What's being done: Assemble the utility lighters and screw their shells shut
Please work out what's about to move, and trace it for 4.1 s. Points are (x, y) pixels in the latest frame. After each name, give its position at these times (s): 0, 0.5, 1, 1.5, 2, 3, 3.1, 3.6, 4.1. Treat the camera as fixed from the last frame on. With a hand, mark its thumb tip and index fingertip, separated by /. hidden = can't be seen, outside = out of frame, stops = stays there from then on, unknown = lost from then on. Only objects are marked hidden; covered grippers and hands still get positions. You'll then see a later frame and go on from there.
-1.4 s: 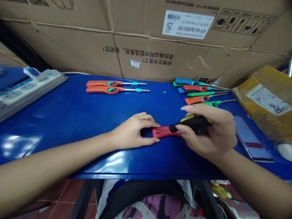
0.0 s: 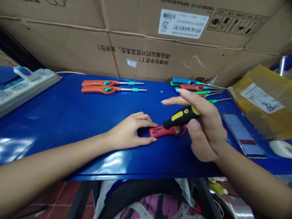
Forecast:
black and yellow screwdriver: (178, 118) (178, 121) (177, 125) (178, 121) (175, 128) (175, 114) (174, 114) (171, 121) (170, 121)
right hand: (187, 126)/(178, 95) (173, 131)/(179, 99) (171, 136)/(166, 113) (179, 131)/(173, 103) (183, 134)/(173, 111) (174, 122)/(177, 95) (181, 121)/(177, 92) (178, 128)/(174, 106) (168, 128)/(168, 105)

